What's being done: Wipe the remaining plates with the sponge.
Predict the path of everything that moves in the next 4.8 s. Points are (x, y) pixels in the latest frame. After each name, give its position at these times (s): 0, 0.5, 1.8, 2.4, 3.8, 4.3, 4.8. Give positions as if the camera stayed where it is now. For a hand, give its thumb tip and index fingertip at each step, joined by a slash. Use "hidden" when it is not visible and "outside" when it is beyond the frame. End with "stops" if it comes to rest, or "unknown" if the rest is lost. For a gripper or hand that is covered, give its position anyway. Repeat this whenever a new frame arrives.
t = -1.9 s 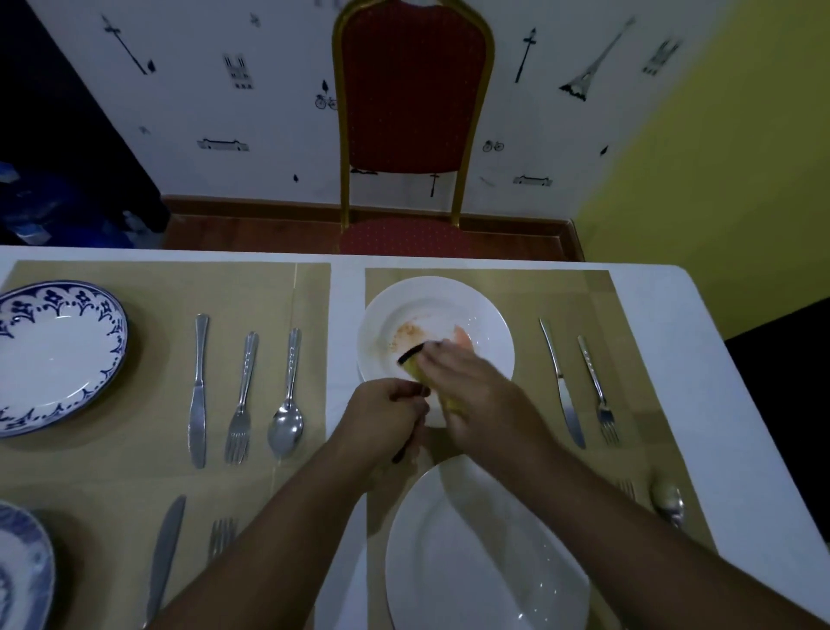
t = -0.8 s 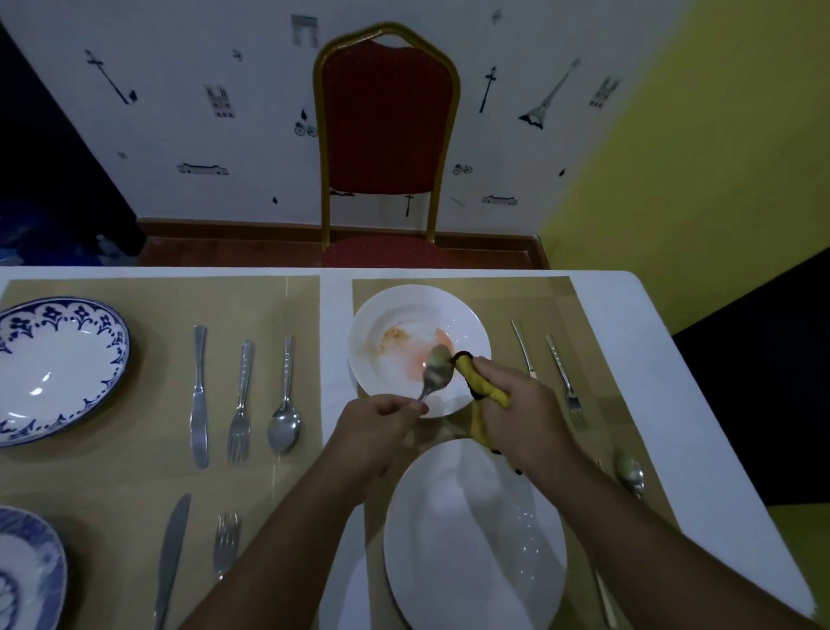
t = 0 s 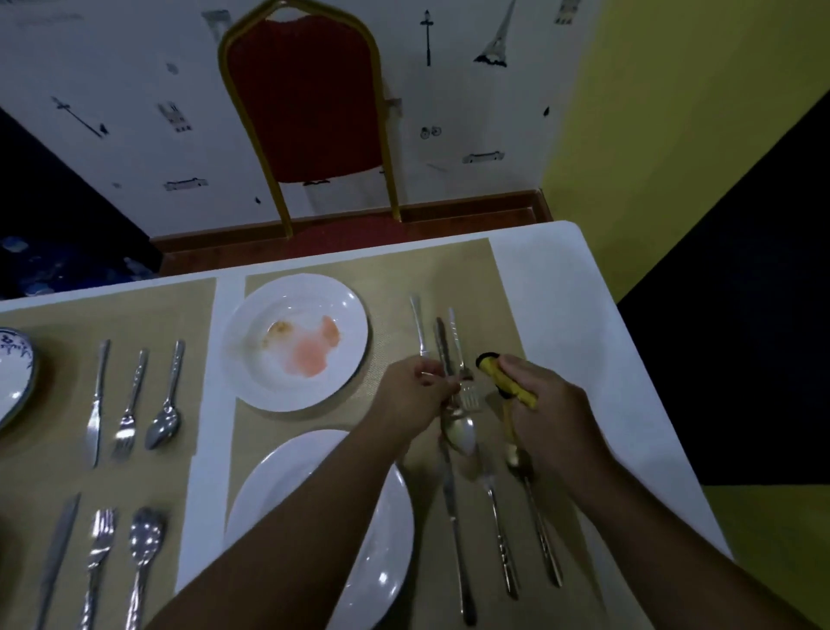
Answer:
yellow sponge cloth with black trim: (506, 382) (542, 366) (365, 365) (297, 375) (282, 467) (296, 433) (238, 515)
metal spoon: (450, 387) (509, 348) (457, 366) stops
white deep plate: (294, 342) (294, 342) (302, 341) (302, 347) (368, 472) (370, 502) (360, 478)
left hand: (457, 383)/(451, 383) (498, 345)/(489, 337) (281, 404)/(262, 386) (230, 393)/(235, 377) (213, 507)/(251, 489) (215, 515)/(251, 502) (196, 494)/(240, 491)
right hand: (514, 403)/(501, 357) (553, 380)/(538, 345) (385, 382)/(356, 347) (313, 394)/(289, 377) (277, 468)/(274, 442) (301, 444)/(288, 406) (237, 535)/(210, 501)

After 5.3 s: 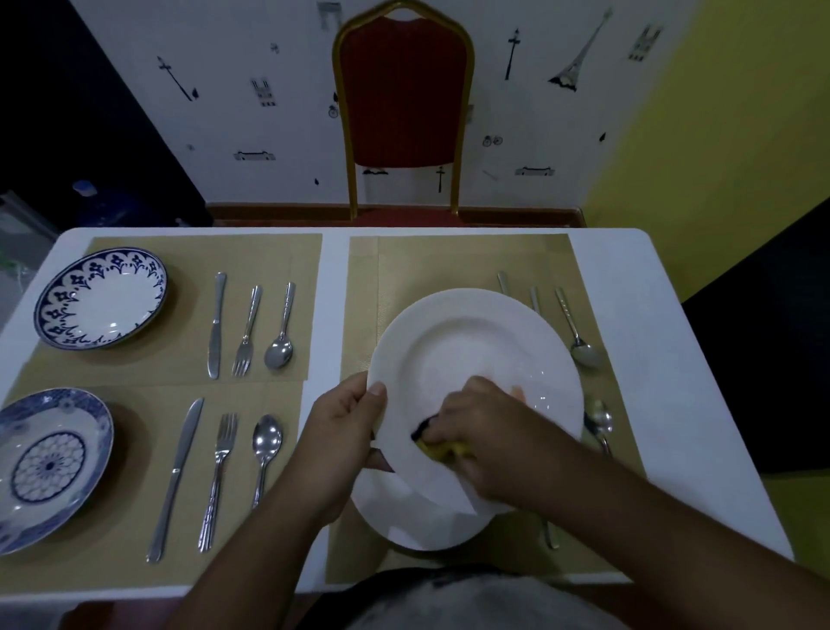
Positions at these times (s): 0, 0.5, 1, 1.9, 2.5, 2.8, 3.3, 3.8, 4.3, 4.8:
yellow sponge cloth with black trim: (436, 444) (466, 376) (468, 421) (453, 382) (440, 411) (446, 418) (489, 353) (453, 373) (498, 396) (474, 437)
white deep plate: (476, 399) (492, 396) (492, 414) (489, 407) (497, 405) (508, 424) (490, 407) (482, 405) (454, 378) (473, 378)
left hand: (379, 384)/(406, 380) (389, 386)/(414, 379) (395, 397)/(419, 390) (395, 397)/(419, 388) (403, 394)/(429, 389) (411, 404)/(439, 401) (401, 411)/(426, 397) (390, 410)/(413, 398) (380, 397)/(403, 383) (400, 396)/(418, 380)
right hand: (448, 453)/(410, 431) (461, 357)/(447, 325) (476, 446)/(453, 388) (466, 416)/(451, 356) (454, 435)/(433, 407) (450, 427)/(434, 389) (490, 326)/(489, 306) (454, 375)/(443, 348) (496, 396)/(494, 379) (467, 426)/(457, 407)

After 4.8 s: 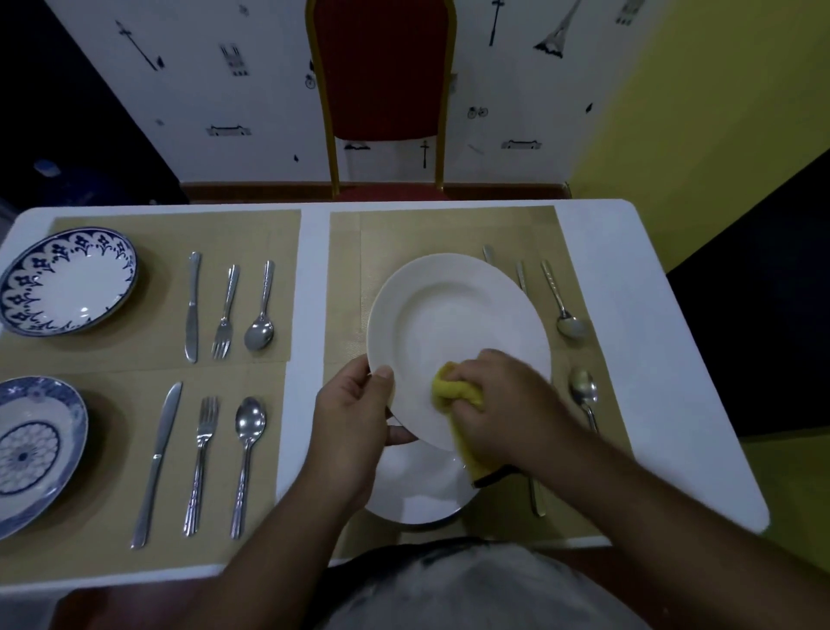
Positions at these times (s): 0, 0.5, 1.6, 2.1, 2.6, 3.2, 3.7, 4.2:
yellow sponge cloth with black trim: (459, 409) (476, 339) (452, 410) (455, 301) (420, 303) (465, 317) (667, 435) (678, 442)
white deep plate: (458, 351) (479, 382) (430, 356) (378, 281) (384, 273) stops
left hand: (383, 370)/(401, 354) (395, 399)/(417, 375) (354, 375)/(374, 367) (319, 308)/(331, 299) (329, 296)/(341, 299) (414, 314)/(401, 290) (620, 394)/(600, 360) (631, 419)/(612, 387)
right hand: (452, 399)/(442, 381) (472, 332)/(470, 312) (446, 404)/(438, 389) (454, 279)/(447, 264) (422, 289)/(417, 287) (468, 301)/(459, 295) (679, 415)/(667, 402) (667, 436)/(690, 406)

